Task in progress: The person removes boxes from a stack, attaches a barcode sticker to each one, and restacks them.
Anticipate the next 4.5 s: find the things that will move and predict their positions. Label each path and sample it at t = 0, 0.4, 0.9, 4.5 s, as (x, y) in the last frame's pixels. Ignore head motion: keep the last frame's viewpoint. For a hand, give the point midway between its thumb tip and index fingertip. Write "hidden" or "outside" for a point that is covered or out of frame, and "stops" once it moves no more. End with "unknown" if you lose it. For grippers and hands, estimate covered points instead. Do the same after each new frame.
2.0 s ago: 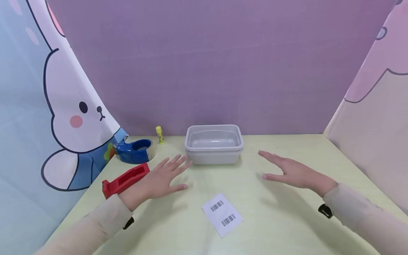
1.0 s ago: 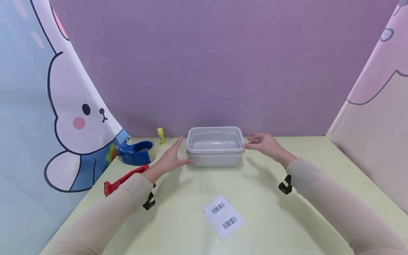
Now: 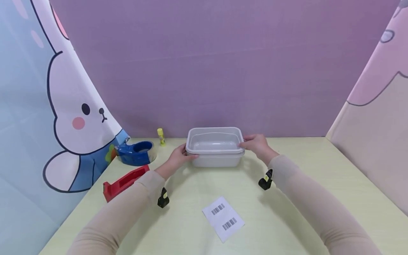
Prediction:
white plastic box: (215, 142) (215, 141) (215, 137) (277, 147)
right hand: (240, 142) (241, 140) (241, 136) (303, 146)

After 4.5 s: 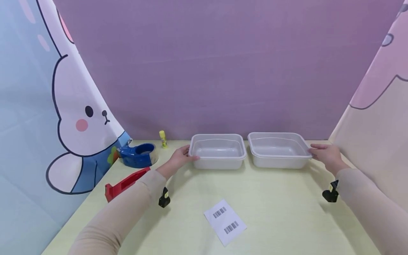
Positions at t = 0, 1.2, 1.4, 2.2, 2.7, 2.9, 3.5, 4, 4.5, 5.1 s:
barcode sticker: (231, 227) (231, 227) (231, 227) (231, 227) (231, 227) (232, 226) (240, 219) (238, 215) (237, 214) (236, 220)
left hand: (194, 150) (194, 150) (201, 157) (224, 201) (227, 212) (225, 213) (225, 205) (226, 199) (224, 204) (223, 207)
right hand: (305, 149) (309, 130) (303, 130) (272, 153) (255, 175) (248, 183) (235, 203) (231, 202) (229, 205) (230, 210)

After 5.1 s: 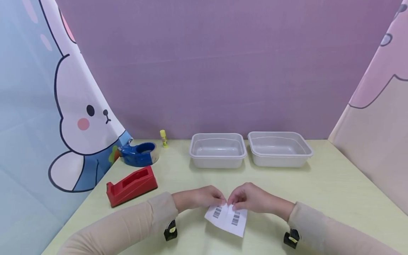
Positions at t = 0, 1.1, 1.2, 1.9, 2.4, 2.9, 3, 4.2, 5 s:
barcode sticker: (237, 218) (236, 210) (236, 208) (233, 183) (227, 177) (223, 171) (222, 170) (218, 165) (218, 164)
barcode sticker: (217, 212) (213, 217) (213, 217) (213, 220) stops
left hand: (223, 205) (218, 209) (217, 210) (224, 195) (215, 179) (211, 173) (211, 172) (208, 166) (208, 165)
right hand: (230, 208) (236, 196) (237, 194) (239, 176) (236, 173) (230, 173) (228, 174) (224, 166) (224, 165)

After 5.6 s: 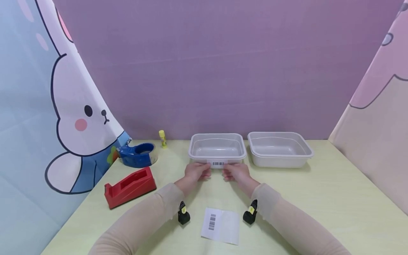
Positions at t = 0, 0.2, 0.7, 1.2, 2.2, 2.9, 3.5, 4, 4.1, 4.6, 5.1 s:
barcode sticker: (212, 222) (212, 222) (212, 222) (212, 222) (212, 224) (218, 217) (216, 221) (216, 221) (217, 219) (233, 205) (253, 183)
white sticker backing sheet: (221, 225) (221, 225) (221, 225) (221, 225) (221, 226) (226, 219) (225, 224) (227, 225) (227, 225) (220, 226) (221, 223)
left hand: (208, 165) (208, 168) (204, 173) (209, 200) (209, 213) (213, 207) (216, 205) (212, 209) (211, 209) (210, 213) (233, 196)
right hand: (222, 167) (223, 169) (227, 172) (228, 176) (224, 199) (224, 205) (220, 209) (221, 208) (223, 207) (241, 198) (262, 182)

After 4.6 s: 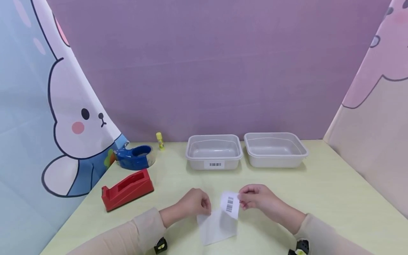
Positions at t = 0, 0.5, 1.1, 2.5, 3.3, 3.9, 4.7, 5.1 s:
barcode sticker: (229, 205) (249, 182) (261, 169) (278, 166) stops
left hand: (208, 213) (229, 195) (250, 173) (269, 167) (268, 164) (267, 162) (273, 163) (270, 161)
right hand: (237, 197) (257, 182) (268, 174) (283, 169) (282, 167) (283, 163) (285, 164) (286, 165)

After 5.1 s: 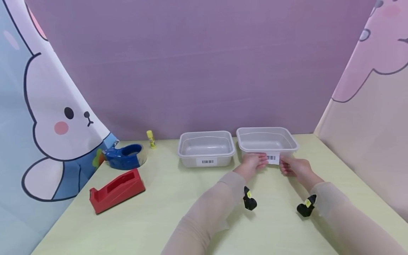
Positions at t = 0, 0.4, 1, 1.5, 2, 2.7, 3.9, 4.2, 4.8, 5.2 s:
left hand: (263, 156) (262, 158) (260, 160) (255, 163) (253, 160) (238, 151) (179, 137) (178, 143) (180, 149) (180, 149)
right hand: (278, 159) (274, 158) (275, 160) (276, 162) (283, 161) (290, 144) (295, 132) (291, 140) (294, 146) (294, 142)

